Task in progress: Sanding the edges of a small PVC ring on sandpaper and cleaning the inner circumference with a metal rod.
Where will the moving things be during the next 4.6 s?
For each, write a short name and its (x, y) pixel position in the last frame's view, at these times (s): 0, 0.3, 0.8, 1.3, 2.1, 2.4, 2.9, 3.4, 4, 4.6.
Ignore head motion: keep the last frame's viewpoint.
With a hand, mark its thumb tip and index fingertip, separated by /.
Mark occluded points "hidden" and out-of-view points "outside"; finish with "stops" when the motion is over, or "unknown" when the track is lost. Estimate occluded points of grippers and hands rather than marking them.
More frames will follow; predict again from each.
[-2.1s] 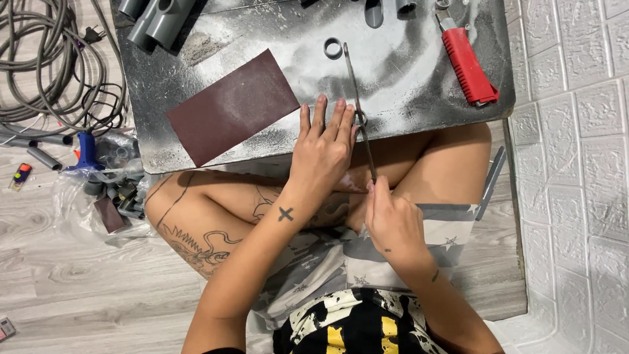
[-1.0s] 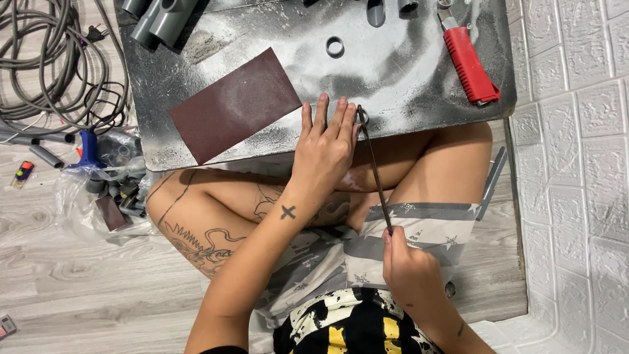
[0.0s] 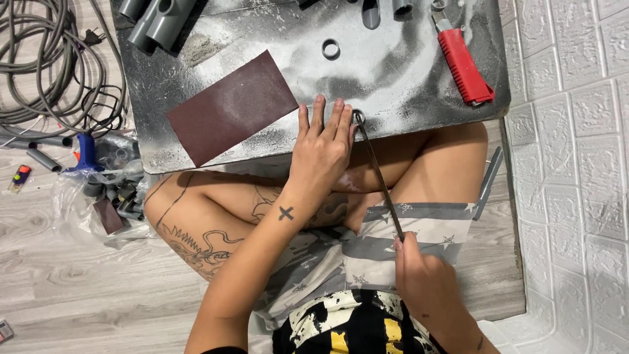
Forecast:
long thin metal rod: (380, 179) (381, 179) (380, 177) (382, 179) (380, 180) (379, 181) (377, 175) (380, 176) (381, 179) (392, 173)
left hand: (353, 127)/(344, 106) (353, 127)/(344, 106) (353, 127)/(344, 105) (353, 126)/(345, 105) (352, 126)/(345, 105) (351, 127)/(344, 106) (350, 126)/(343, 105) (350, 124)/(363, 77) (342, 135)/(369, 80) (349, 130)/(368, 78)
right hand: (400, 248)/(403, 245) (399, 247)/(402, 252) (400, 244)/(401, 247) (399, 249)/(403, 253) (399, 250)/(399, 250) (398, 249)/(398, 254) (398, 241)/(399, 232) (405, 237)/(410, 225) (413, 240)/(420, 243) (419, 243)/(424, 239)

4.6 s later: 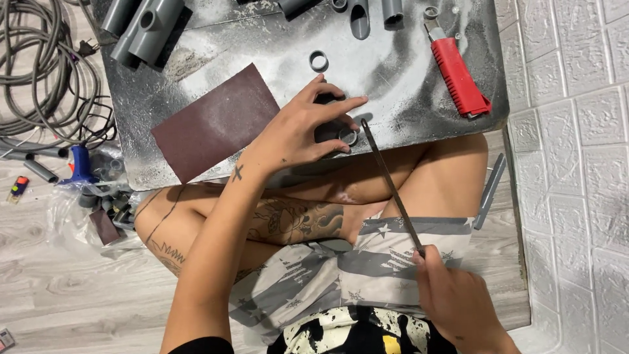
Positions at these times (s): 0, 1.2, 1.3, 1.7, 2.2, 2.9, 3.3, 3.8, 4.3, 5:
long thin metal rod: (393, 190) (385, 199) (385, 200) (388, 202) (383, 200) (381, 197) (386, 190) (376, 198) stops
left hand: (346, 149)/(365, 97) (347, 152)/(364, 105) (346, 153)/(363, 104) (347, 152)/(363, 107) (346, 153)/(362, 107) (344, 152)/(360, 105) (342, 156)/(359, 114) (343, 152)/(357, 115) (341, 154)/(353, 128) (343, 153)/(357, 116)
right hand: (421, 264)/(427, 260) (414, 268)/(420, 263) (415, 276)/(420, 269) (414, 272)/(421, 275) (407, 268)/(413, 270) (406, 264)/(411, 267) (408, 262)/(408, 256) (400, 272)/(403, 263) (400, 265)/(400, 260) (398, 266)/(401, 262)

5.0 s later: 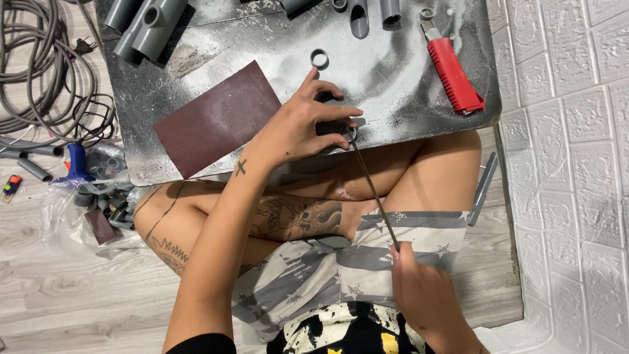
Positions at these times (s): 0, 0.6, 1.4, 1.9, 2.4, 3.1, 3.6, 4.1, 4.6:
left hand: (345, 149)/(359, 113) (341, 150)/(358, 111) (342, 148)/(359, 109) (342, 149)/(358, 110) (342, 150)/(359, 110) (341, 151)/(357, 113) (342, 150)/(357, 111) (340, 152)/(358, 112) (324, 166)/(312, 127)
right hand: (398, 260)/(401, 257) (396, 256)/(399, 255) (395, 256)/(398, 253) (397, 252)/(397, 251) (396, 254)/(396, 252) (398, 259)/(403, 259) (398, 258)/(404, 251) (393, 254)/(392, 250) (391, 255)/(392, 244)

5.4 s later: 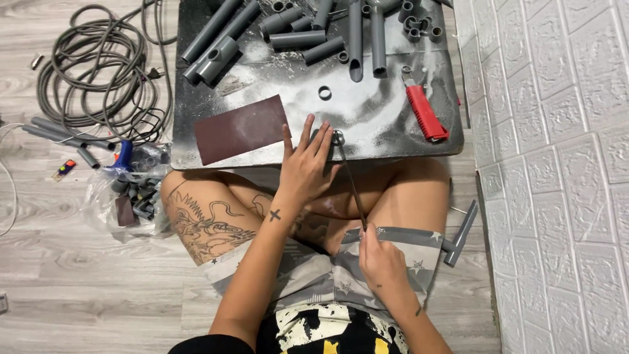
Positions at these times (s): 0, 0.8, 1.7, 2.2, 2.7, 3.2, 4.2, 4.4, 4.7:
long thin metal rod: (352, 184) (355, 180) (353, 182) (348, 179) (345, 177) (342, 175) (346, 155) (342, 146) (338, 129)
small gray PVC ring: (337, 138) (339, 132) (338, 133) (337, 130) (335, 128) (336, 125) stops
left hand: (339, 162)/(329, 127) (329, 158)/(333, 121) (332, 134)/(332, 125) (331, 126)/(329, 128) (328, 123)/(327, 125) (329, 121)/(327, 118) (326, 117)/(331, 115) stops
right hand: (364, 238)/(366, 235) (363, 234)/(365, 234) (356, 238)/(357, 237) (349, 235)/(350, 230) (347, 232)/(347, 231) (343, 230)/(346, 227) (345, 213)/(349, 205) (342, 203)/(345, 197) (339, 188)/(345, 180)

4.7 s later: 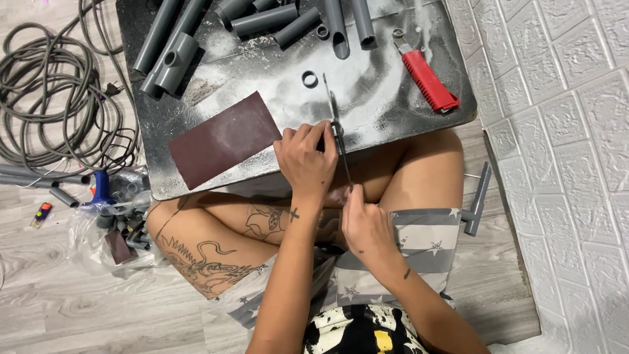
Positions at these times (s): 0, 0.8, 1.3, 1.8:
small gray PVC ring: (335, 130) (337, 132) (345, 138) (344, 142)
left hand: (325, 125)/(327, 124) (328, 129)/(331, 127) (336, 135)/(334, 144) (333, 139)/(329, 149)

